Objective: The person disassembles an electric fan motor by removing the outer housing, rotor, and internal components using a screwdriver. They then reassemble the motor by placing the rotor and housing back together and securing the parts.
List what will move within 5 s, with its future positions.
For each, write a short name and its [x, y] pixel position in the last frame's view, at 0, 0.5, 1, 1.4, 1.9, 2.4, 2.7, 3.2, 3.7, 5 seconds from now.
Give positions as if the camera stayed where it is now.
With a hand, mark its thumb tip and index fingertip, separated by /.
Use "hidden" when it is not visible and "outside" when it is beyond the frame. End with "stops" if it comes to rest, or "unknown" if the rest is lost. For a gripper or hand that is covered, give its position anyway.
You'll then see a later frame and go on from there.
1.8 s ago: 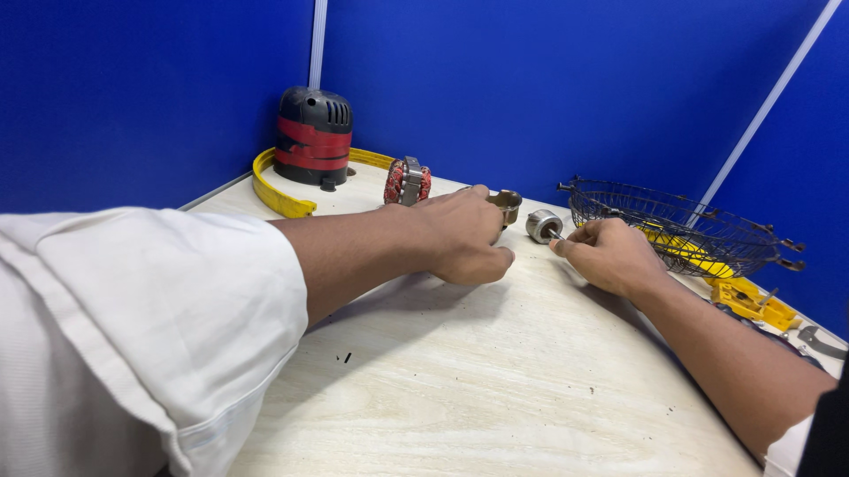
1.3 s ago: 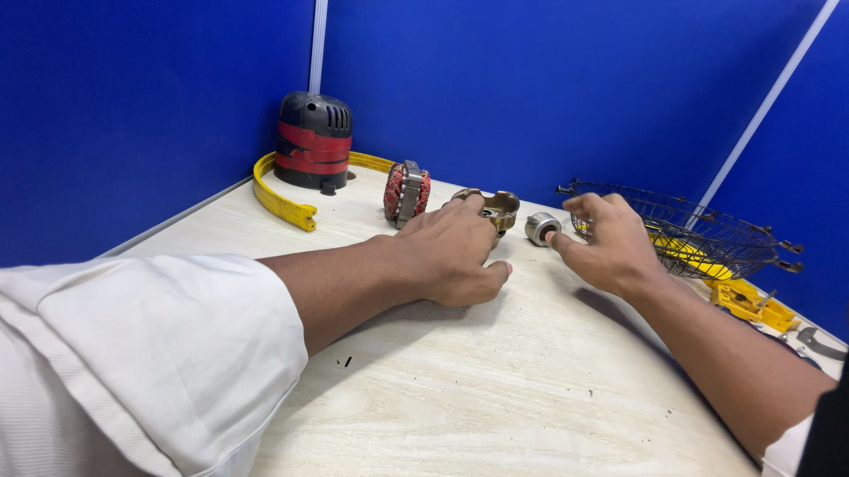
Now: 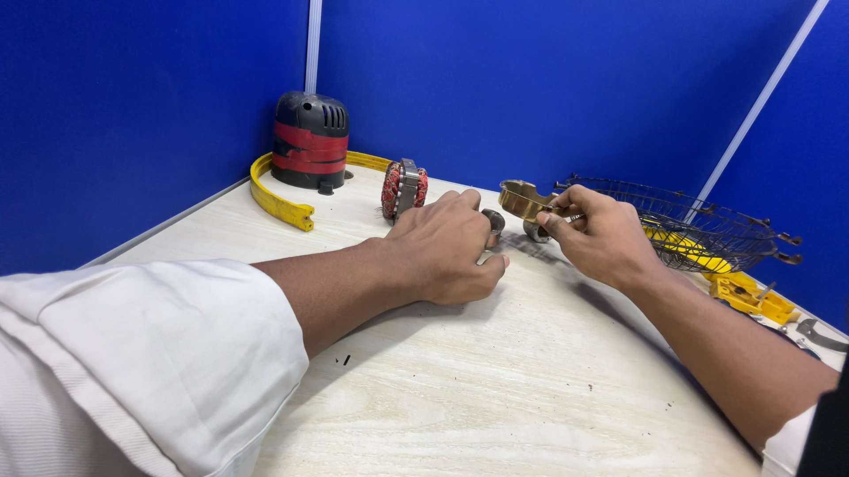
steel rotor with shaft: [536, 231] [536, 231] [536, 231] [536, 231] [555, 229] [549, 226] [552, 225] [575, 244] stops
notched brass motor end cap: [527, 201] [518, 222] [513, 238] [506, 231] stops
flanged brass motor housing cup: [491, 225] [482, 231] [474, 237] [467, 242] [465, 257] [501, 275] [502, 275] [512, 285] [512, 292] [512, 283]
left hand: [502, 266]/[466, 270] [469, 249]/[456, 249] [475, 261]/[466, 265] [466, 265]/[460, 199] [456, 285]/[459, 208] [490, 310]/[478, 252] [489, 314]/[480, 254] [482, 314]/[483, 258] [455, 313]/[494, 236] [502, 322]/[479, 251]
right hand: [544, 217]/[555, 217] [538, 245]/[545, 234] [528, 251]/[533, 243] [548, 251]/[550, 227] [564, 258]/[573, 249] [573, 222]/[579, 224] [576, 205]/[583, 211] [584, 178]/[597, 198] [581, 179]/[594, 204] [570, 213]/[579, 221]

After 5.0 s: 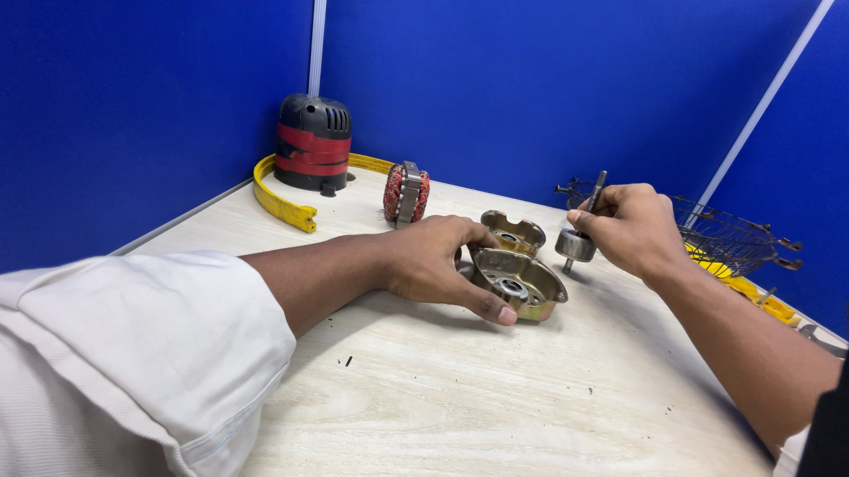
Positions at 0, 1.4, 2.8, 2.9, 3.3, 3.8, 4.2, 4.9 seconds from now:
steel rotor with shaft: [576, 245] [524, 256] [522, 266] stops
left hand: [506, 324]/[483, 253] [511, 323]/[481, 261] [503, 323]/[480, 254] [508, 322]/[479, 255] [510, 321]/[476, 257] [435, 193]/[393, 148] [431, 206]/[391, 197] [439, 211]/[378, 181]
right hand: [575, 216]/[584, 224] [526, 213]/[525, 218] [551, 260]/[538, 240] [555, 263]/[540, 246] [546, 253]/[549, 247] [543, 253]/[546, 240] [544, 250]/[545, 240] [545, 239]/[548, 238]

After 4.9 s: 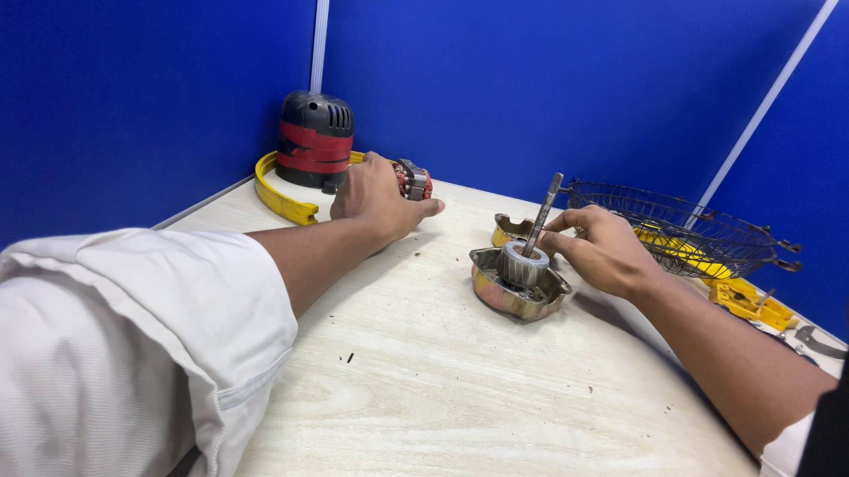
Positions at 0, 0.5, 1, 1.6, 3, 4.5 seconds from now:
stator with red windings: [411, 183] [408, 176] [475, 151] [533, 138] [539, 226] [535, 240]
left hand: [440, 211]/[379, 181] [422, 196]/[376, 176] [456, 141]/[462, 158] [501, 131]/[526, 149] [505, 234]/[511, 234] [503, 251]/[509, 245]
right hand: [546, 239]/[548, 239] [549, 225]/[554, 226] [553, 181]/[534, 166] [566, 163]/[558, 139] [571, 251]/[538, 212] [567, 266]/[536, 218]

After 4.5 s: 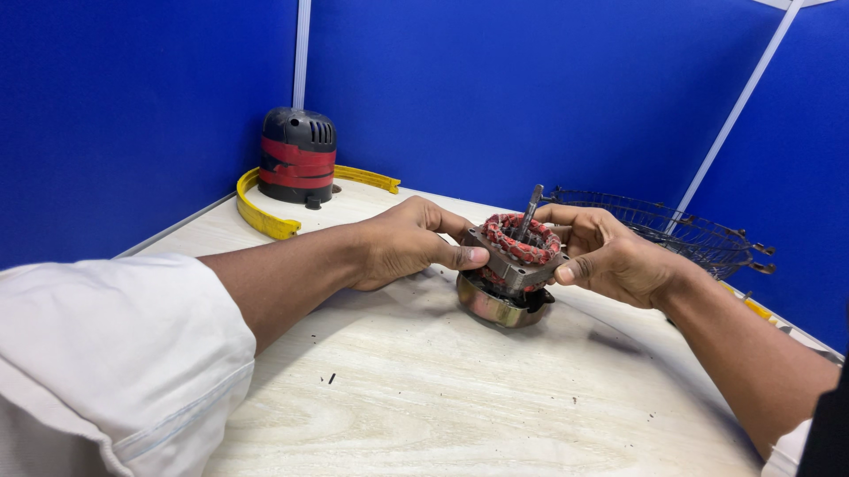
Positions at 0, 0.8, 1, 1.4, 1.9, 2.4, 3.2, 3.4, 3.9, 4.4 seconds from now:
stator with red windings: [516, 252] [518, 251] [525, 223] [531, 173] [525, 162] [551, 140] [567, 142] [547, 163] [538, 171] [553, 173]
left hand: [488, 260]/[495, 254] [488, 258]/[493, 255] [493, 232]/[502, 226] [502, 200]/[508, 176] [505, 208]/[515, 148] [496, 209]/[493, 196] [534, 210]/[481, 133] [573, 230]/[509, 133] [564, 214]/[517, 185] [572, 209]/[527, 170]
right hand: [553, 274]/[521, 225] [553, 274]/[518, 224] [562, 245]/[524, 204] [592, 161]/[551, 187] [591, 138]/[545, 163] [627, 119]/[576, 151] [594, 171]/[578, 144] [574, 189]/[560, 152] [576, 186]/[561, 146] [594, 205]/[560, 150]

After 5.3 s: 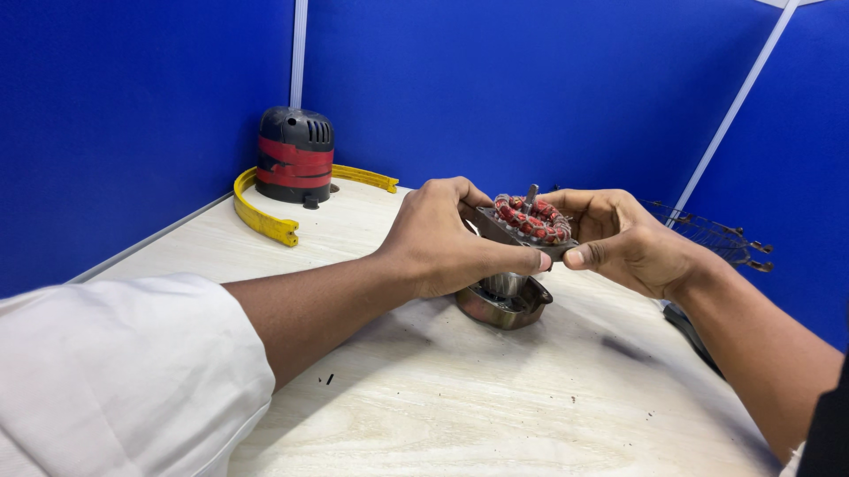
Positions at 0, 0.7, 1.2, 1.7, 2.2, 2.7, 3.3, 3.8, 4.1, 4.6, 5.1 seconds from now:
stator with red windings: [528, 228] [516, 254] [513, 259] [511, 268] [509, 270] stops
notched brass motor end cap: [509, 247] [509, 247] [509, 247] [509, 247] [509, 247] [509, 247] [509, 247] [509, 247] [528, 240] [558, 236] [570, 195]
left hand: [541, 272]/[487, 218] [522, 304]/[468, 240] [516, 309]/[468, 251] [495, 253]/[478, 257] [507, 333]/[469, 253] [502, 336]/[473, 241] [504, 334]/[470, 215] [498, 338]/[485, 212] [508, 331]/[485, 219] [511, 331]/[486, 217] [517, 325]/[492, 228]
right hand: [563, 263]/[525, 210] [555, 291]/[520, 241] [551, 298]/[512, 244] [551, 301]/[506, 244] [552, 309]/[509, 256] [532, 298]/[490, 238] [536, 304]/[494, 243] [544, 273]/[527, 250] [544, 266]/[540, 264] [579, 198]/[564, 210] [608, 171]/[574, 175]

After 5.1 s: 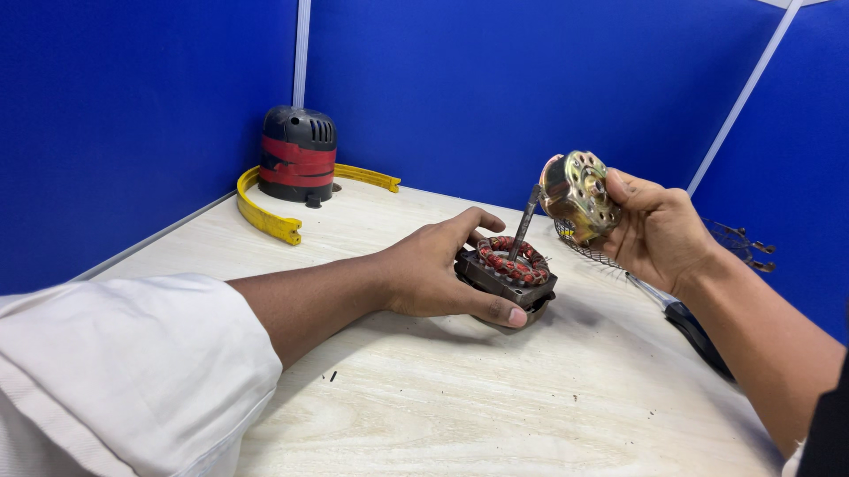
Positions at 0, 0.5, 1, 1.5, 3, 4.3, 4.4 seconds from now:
notched brass motor end cap: [577, 196] [554, 186] [535, 194] [535, 199] [524, 238] [519, 258] [519, 258]
left hand: [521, 325]/[497, 229] [523, 314]/[499, 227] [540, 222]/[500, 181] [537, 245]/[488, 170] [517, 260]/[488, 221] [508, 282]/[483, 238] [506, 284]/[483, 234]
right hand: [613, 172]/[579, 176] [584, 151]/[556, 174] [570, 145]/[528, 171] [567, 162]/[540, 183] [554, 207]/[519, 214] [542, 230]/[518, 236] [542, 230]/[517, 237]

